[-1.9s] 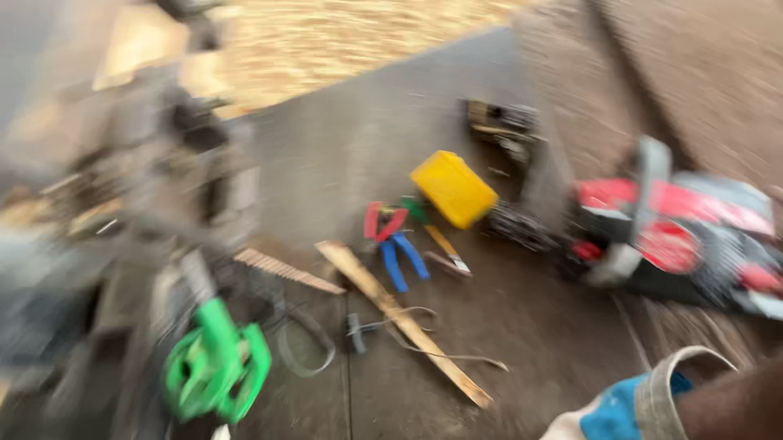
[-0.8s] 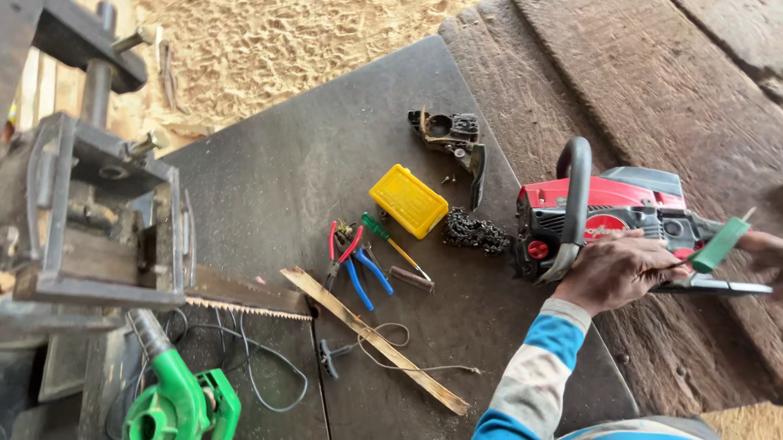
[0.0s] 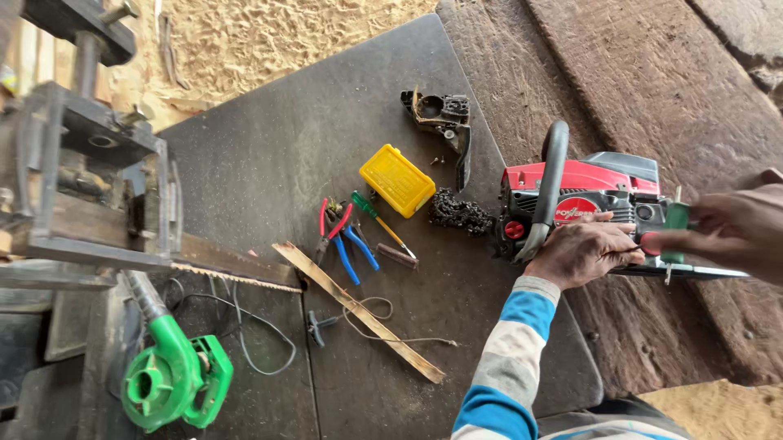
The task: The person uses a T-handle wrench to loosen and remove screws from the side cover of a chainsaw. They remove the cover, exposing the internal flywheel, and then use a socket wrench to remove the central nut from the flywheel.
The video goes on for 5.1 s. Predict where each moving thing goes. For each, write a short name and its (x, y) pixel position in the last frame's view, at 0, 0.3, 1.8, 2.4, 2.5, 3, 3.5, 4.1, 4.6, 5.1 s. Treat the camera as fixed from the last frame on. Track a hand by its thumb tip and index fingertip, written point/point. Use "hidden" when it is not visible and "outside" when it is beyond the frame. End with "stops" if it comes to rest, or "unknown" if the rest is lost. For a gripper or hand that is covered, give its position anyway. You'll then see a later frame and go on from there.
green T-handle wrench: (675, 235) (657, 250) (653, 252) (654, 253) (656, 255) (652, 257) (648, 247) (638, 249) (650, 250) (640, 246)
left hand: (640, 264)/(635, 251) (642, 271)/(640, 259) (623, 270)/(624, 263) (624, 268)/(626, 258) (624, 269)/(624, 256) (625, 273)/(629, 259) (621, 267)/(620, 260) (632, 268)/(608, 262) (624, 269)/(631, 257) (619, 264)/(624, 255)
right hand: (657, 247)/(671, 237) (694, 273)/(616, 245) (737, 262)/(742, 258) (631, 261)/(641, 246) (628, 264)/(635, 243) (633, 267)/(640, 250) (626, 266)/(639, 258) (628, 268)/(639, 252) (634, 262)/(646, 252) (622, 253)/(644, 252)

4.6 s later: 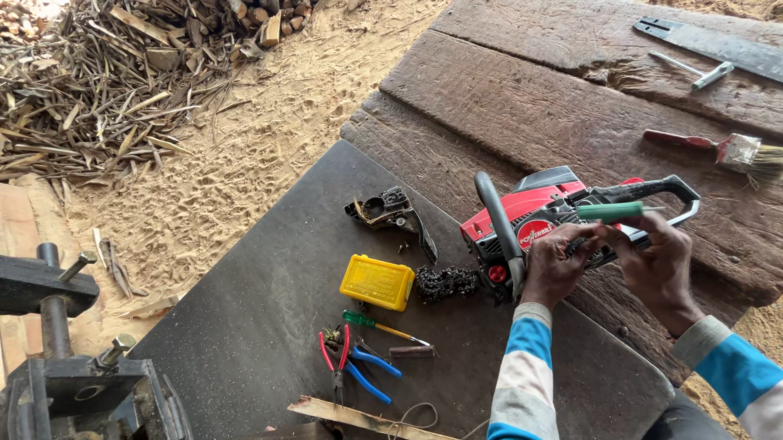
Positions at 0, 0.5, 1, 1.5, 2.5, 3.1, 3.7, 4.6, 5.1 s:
green T-handle wrench: (609, 214) (601, 215) (603, 218) (605, 214) (623, 216) (609, 230) (614, 223) (633, 218) (616, 227)
left hand: (602, 239)/(600, 227) (595, 237)/(594, 229) (603, 237)/(589, 237) (595, 241)/(595, 227) (607, 242)/(594, 235) (600, 241)/(593, 245) (598, 251)/(595, 239) (607, 251)/(574, 248) (606, 250)/(593, 237)
right hand: (605, 229)/(608, 217) (591, 228)/(607, 218) (601, 238)/(594, 218) (600, 231)/(597, 221) (602, 238)/(605, 221) (594, 248)/(591, 227) (598, 243)/(600, 210) (595, 247)/(597, 217) (588, 252)/(591, 215)

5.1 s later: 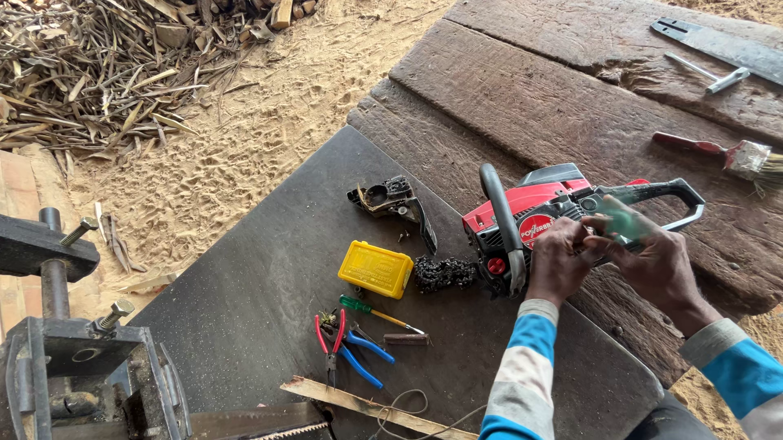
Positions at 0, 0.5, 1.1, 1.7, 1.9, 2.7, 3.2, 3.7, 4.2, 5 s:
green T-handle wrench: (624, 220) (623, 227) (602, 200) (605, 196) (586, 196) (537, 227) (534, 211) (540, 229) (556, 228) (556, 227)
left hand: (612, 243)/(599, 230) (615, 249)/(600, 221) (605, 236)/(602, 231) (596, 238)/(593, 226) (573, 239)/(569, 223) (539, 255)/(528, 240) (555, 243)/(549, 225) (544, 232)/(529, 212) (560, 238)/(541, 236) (565, 242)/(544, 245)
right hand: (593, 244)/(600, 207) (599, 244)/(603, 207) (603, 234)/(597, 220) (605, 211)/(620, 151) (591, 221)/(589, 192) (536, 250)/(540, 226) (543, 234)/(579, 226) (568, 234)/(528, 238) (579, 174)/(560, 144) (583, 230)/(566, 196)

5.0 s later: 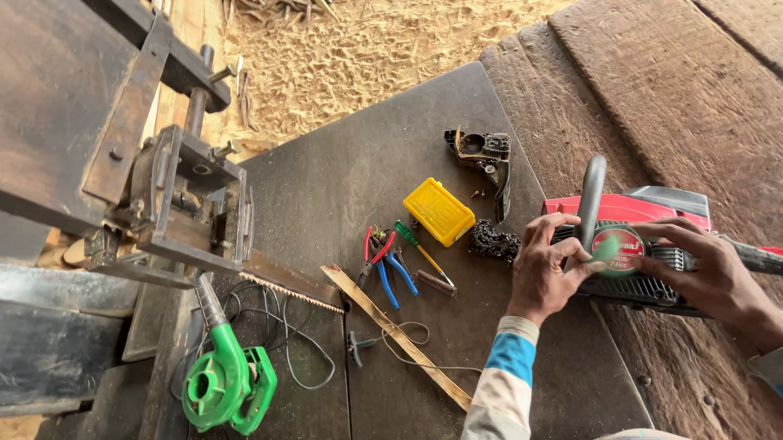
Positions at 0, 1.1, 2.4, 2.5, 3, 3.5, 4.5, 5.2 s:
green T-handle wrench: (604, 252) (621, 226) (635, 194) (636, 184) (662, 164) (705, 162) hidden hidden
black starter cover with red label: (624, 264) (612, 253) (657, 236) (675, 229) outside outside (757, 112) (740, 139)
left hand: (606, 270)/(583, 263) (612, 251)/(597, 241) (633, 220)/(616, 215) (638, 210)/(621, 205) (688, 196)/(688, 199) (736, 185)/(733, 197) (685, 122)/(676, 134) (704, 142)/(671, 143)
right hand: (635, 268)/(637, 228) (626, 291)/(612, 222) (659, 282)/(648, 208) (672, 273)/(663, 203) (735, 243)/(747, 176) outside (758, 128)/(740, 107) (765, 128)/(744, 141)

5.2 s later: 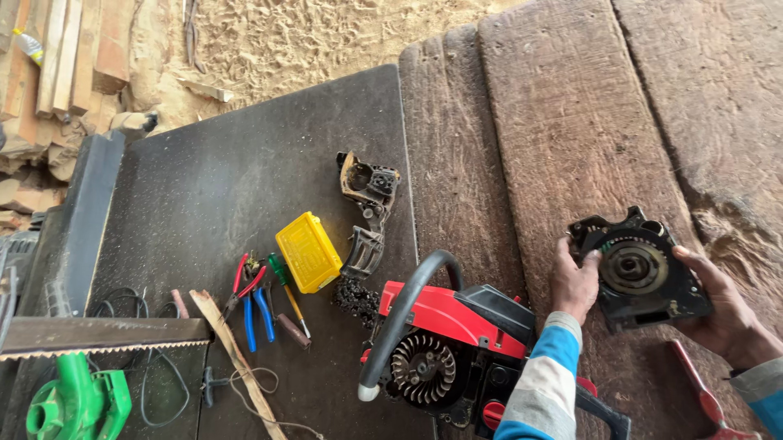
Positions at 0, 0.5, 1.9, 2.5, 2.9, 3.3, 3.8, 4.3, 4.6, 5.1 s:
black starter cover with red label: (634, 269) (624, 282) (627, 290) (556, 263) (555, 272) (562, 275) (592, 277) (633, 298) stops
dark plastic ring plate: (644, 303) (629, 317) (629, 327) hidden hidden hidden (599, 312) (639, 336) (629, 336) (629, 336)
small metal screw: hidden hidden hidden (639, 328) hidden hidden hidden (686, 267) (595, 295) hidden
left hand: (597, 254)/(572, 238) (597, 262)/(576, 238) (598, 275)/(585, 272) (554, 261)/(572, 265) (553, 264)/(572, 266) (551, 268)/(568, 268) (558, 268)/(545, 266) (592, 272)/(583, 277) (573, 275)/(601, 279) (444, 251)/(457, 238)
right hand: (682, 256)/(659, 259) (662, 272)/(665, 274) (671, 288)/(676, 278) (640, 336)/(630, 316) (624, 267)/(627, 259) (604, 249)/(604, 237) (649, 275)/(656, 260) (703, 273)/(702, 260) (615, 310)/(617, 291) (504, 296)/(508, 287)

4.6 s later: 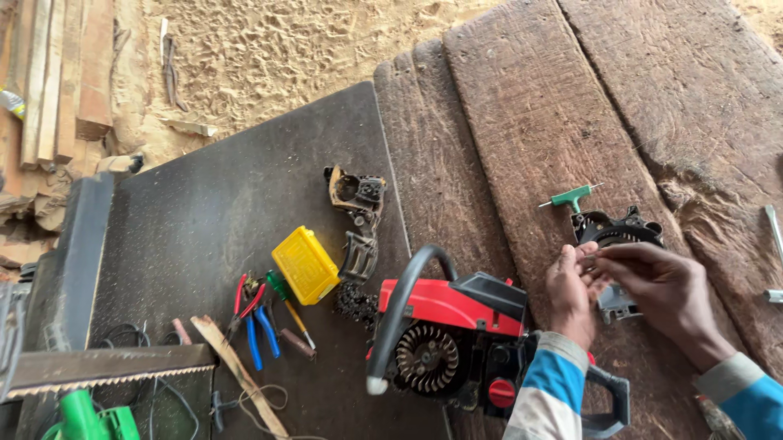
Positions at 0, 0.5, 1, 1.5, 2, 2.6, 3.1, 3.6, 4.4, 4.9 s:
black starter cover with red label: (617, 236) (617, 236) (617, 236) (617, 236) (617, 236) (617, 236) (617, 236) (617, 236) (629, 268) (609, 354)
red and black chainsaw body: (456, 340) (456, 340) (449, 342) (445, 346) (451, 324) (466, 340) (466, 345) (460, 350) stops
dark plastic ring plate: (619, 301) (619, 301) (619, 301) (619, 301) (619, 301) (619, 301) (642, 289) outside (733, 241) (733, 241)
red-handled paintbrush: (712, 413) (712, 413) (712, 413) (712, 413) (712, 413) (712, 413) (712, 413) (712, 413) (729, 374) (711, 384)
left hand: (564, 246)/(589, 245) (443, 239)/(453, 225) (338, 254)/(338, 253) (349, 248)/(344, 239) (394, 283)/(381, 261) (406, 297)/(395, 291) (409, 300)/(399, 295) (487, 306)/(481, 286) (613, 284)/(602, 283) (580, 399)/(576, 328)
right hand: (608, 268)/(606, 251) (505, 269)/(507, 262) (375, 275)/(373, 264) (374, 282)/(372, 273) (661, 330)/(679, 310) (726, 296)/(741, 292) (672, 264)/(683, 259) (775, 233)/(766, 232) (707, 376)/(726, 365) unknown

